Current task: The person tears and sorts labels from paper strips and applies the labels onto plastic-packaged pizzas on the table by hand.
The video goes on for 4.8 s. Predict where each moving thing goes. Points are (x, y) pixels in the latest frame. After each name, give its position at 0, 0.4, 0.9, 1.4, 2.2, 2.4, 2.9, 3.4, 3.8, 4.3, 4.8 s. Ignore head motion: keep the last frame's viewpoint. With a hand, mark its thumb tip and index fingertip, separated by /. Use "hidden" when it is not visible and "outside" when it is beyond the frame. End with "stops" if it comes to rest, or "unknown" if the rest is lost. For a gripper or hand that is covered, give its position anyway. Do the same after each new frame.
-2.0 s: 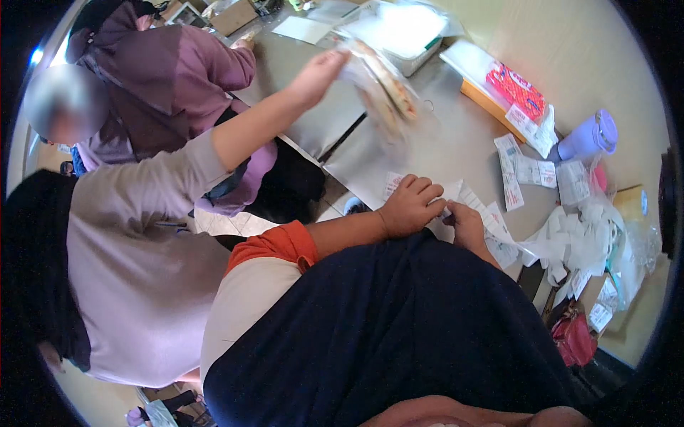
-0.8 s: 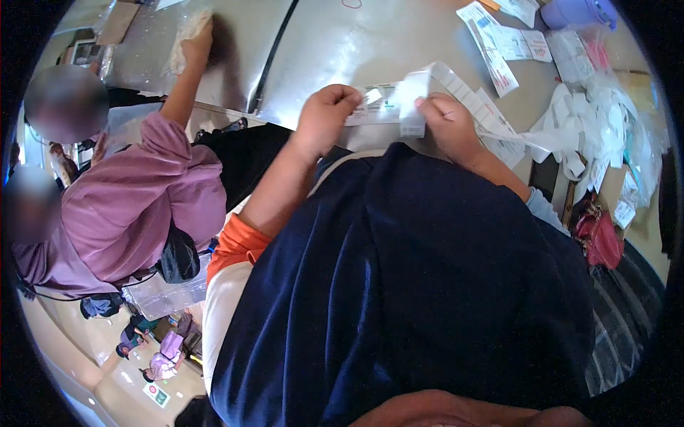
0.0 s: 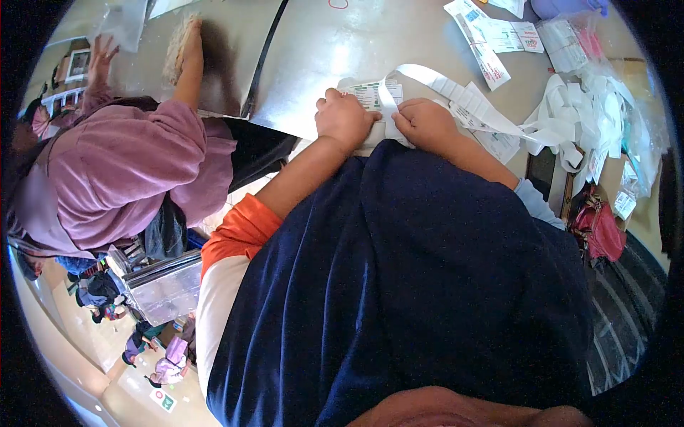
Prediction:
long white sticker backing strip: (449, 88) (451, 90) (452, 91) (451, 72) (463, 77) (465, 77) (461, 75) (464, 78) (467, 79) stops
printed pizza label: (372, 96) (360, 102) (362, 101) (344, 75) (249, 62) (220, 59) (234, 55) (241, 55) (261, 51) (270, 109) (252, 127)
left hand: (373, 115)/(352, 109) (344, 115)/(328, 88) (334, 99)/(332, 92) (318, 91)/(318, 84) (248, 85)/(258, 84) (222, 83)/(232, 81) (229, 83)/(239, 79) (234, 86)/(242, 81) (251, 84)/(258, 81) (265, 132)/(272, 129) (250, 146)/(255, 142)

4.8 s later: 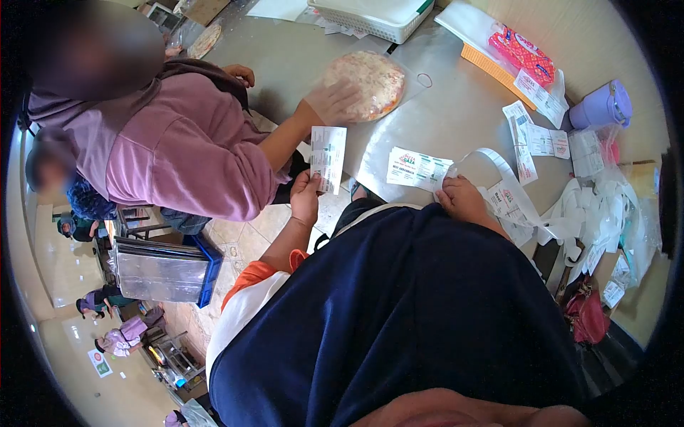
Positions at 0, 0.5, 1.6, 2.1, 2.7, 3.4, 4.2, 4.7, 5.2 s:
long white sticker backing strip: (509, 176) (507, 175) (511, 180) (497, 170) (493, 171) (499, 171) (504, 164) stops
printed pizza label: (327, 159) (309, 147) (356, 84) stops
small white sticker: hidden hidden hidden hidden (448, 186) (456, 185) (417, 168) hidden hidden
left hand: (317, 174)/(322, 173) (305, 165)/(308, 165) (345, 108)/(353, 110) (419, 171)/(413, 156) (448, 183)/(441, 179) (446, 194)/(448, 181) (418, 173)/(413, 175) (425, 183)/(415, 171) (416, 173)/(414, 150)
right hand: (439, 193)/(442, 191) (440, 194)/(441, 189) (440, 194)/(448, 196) (453, 176)/(456, 181) (460, 169)/(453, 180) (467, 174)/(458, 182) (447, 193)/(452, 193) stops

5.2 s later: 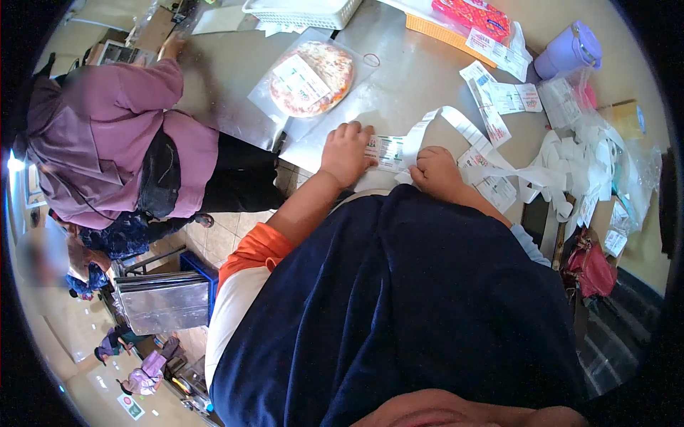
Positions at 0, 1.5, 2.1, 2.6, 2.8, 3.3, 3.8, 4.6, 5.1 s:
long white sticker backing strip: (466, 126) (465, 134) (467, 130) (473, 134) (478, 138) (476, 134) (481, 138) (482, 142) (485, 143)
printed pizza label: (385, 152) (306, 171) (276, 214) (280, 197) (277, 196) (162, 174) (234, 150) (253, 156) (280, 92)
left hand: (376, 157)/(368, 134) (323, 149)/(321, 152) (301, 179)/(309, 178) (301, 172)/(312, 174) (296, 172)/(307, 175) (209, 162)/(217, 159) (252, 156)/(262, 155) (255, 165)/(261, 166) (276, 107)/(278, 103)

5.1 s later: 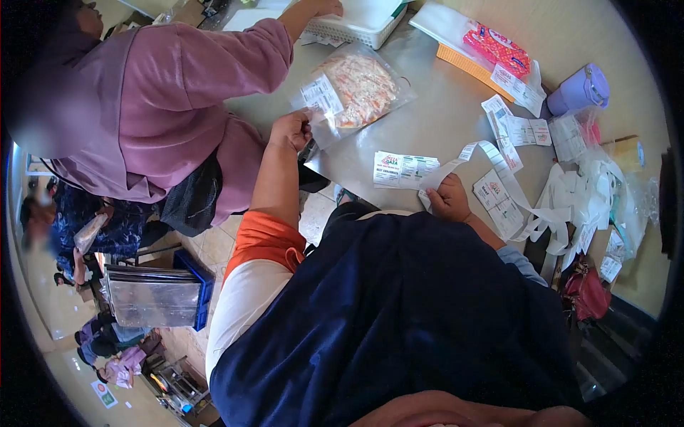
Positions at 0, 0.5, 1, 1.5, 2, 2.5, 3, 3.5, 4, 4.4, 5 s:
long white sticker backing strip: (502, 171) (504, 161) (508, 157) (532, 178) (521, 171) (519, 166) (526, 173) (533, 182) (523, 179) (499, 135) (464, 144)
printed pizza label: (320, 100) (328, 98) (332, 91) stops
small white sticker: hidden hidden hidden (438, 183) (416, 179) hidden hidden hidden hidden hidden hidden
small white sticker: hidden hidden hidden hidden hidden hidden hidden (439, 183) (435, 183) (397, 158) (381, 170)
left hand: (309, 115)/(311, 111) (319, 108)/(314, 107) (371, 159)/(372, 148) (429, 188)/(430, 175) (416, 182)/(419, 173) (406, 175)/(401, 173) (401, 170)/(390, 157) (432, 189)/(435, 177) (427, 188)/(428, 182) (390, 162)/(383, 163) (374, 170)/(373, 174)
right hand: (430, 191)/(430, 190) (430, 191)/(429, 187) (447, 168)/(445, 179) (448, 160)/(440, 170) (458, 156)/(450, 171) (437, 178)/(442, 188) (439, 178)/(441, 186) (445, 177)/(435, 186) (443, 173)/(437, 187) (493, 109)/(496, 113) (418, 182)/(418, 168)

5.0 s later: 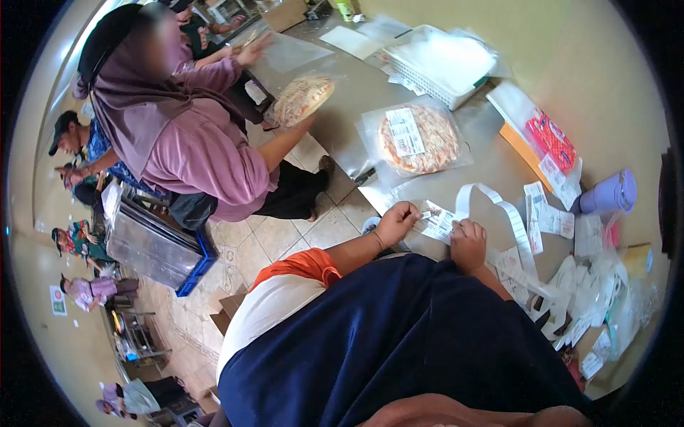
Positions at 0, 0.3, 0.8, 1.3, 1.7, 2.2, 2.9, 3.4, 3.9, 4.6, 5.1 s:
long white sticker backing strip: (507, 208) (505, 191) (543, 227) stops
printed pizza label: (438, 222) (438, 222) (438, 222) (447, 216) (466, 205) (497, 200) (476, 216) (474, 217) (473, 215) (471, 217) (472, 209)
small white sticker: (424, 216) (427, 214) (425, 208) (423, 205) (422, 203) (421, 204) (438, 215) (426, 193) (446, 227) hidden hidden
left hand: (419, 214)/(416, 217) (418, 214)/(417, 216) (417, 209)/(416, 213) (413, 206)/(414, 209) (412, 202)/(412, 206) (410, 205)/(411, 206) (433, 210)/(429, 211) (421, 187)/(419, 191) (444, 228)/(438, 227) (441, 227)/(433, 217) (452, 206)/(450, 178)
right hand: (452, 237)/(455, 225) (485, 218)/(485, 204) (455, 242)/(463, 214) (463, 228)/(469, 221) (475, 218)/(477, 213) (496, 217)/(497, 215) (483, 228)/(481, 235) (483, 228)/(482, 235) (482, 229)/(482, 236) (481, 229)/(481, 236) (479, 224)/(474, 228)

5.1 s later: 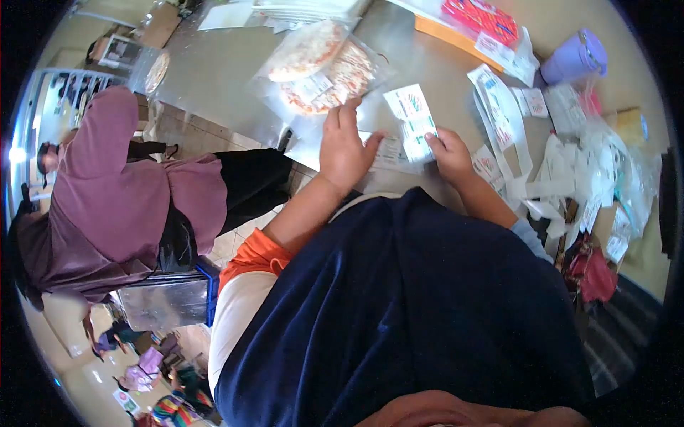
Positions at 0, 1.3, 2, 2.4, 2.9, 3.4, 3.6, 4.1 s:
printed pizza label: (413, 123) (287, 56) (307, 56) (323, 57) (328, 68) stops
printed pizza label: (389, 152) (389, 152) (389, 152) (383, 150) (402, 132) stops
pizza in clear plastic bag: (306, 50) (302, 49) (295, 55) (318, 72) (322, 85) stops
left hand: (379, 133)/(359, 104) (267, 75)/(277, 77) (254, 7)/(264, 14) (278, 99)/(270, 108) (305, 108)/(312, 118) (323, 134)/(322, 136) (326, 133)/(323, 140) (324, 142)/(328, 145)
right hand: (426, 137)/(423, 143) (419, 170)/(421, 167) (431, 165)/(432, 160) (391, 175)/(391, 139) (409, 158)/(423, 127) stops

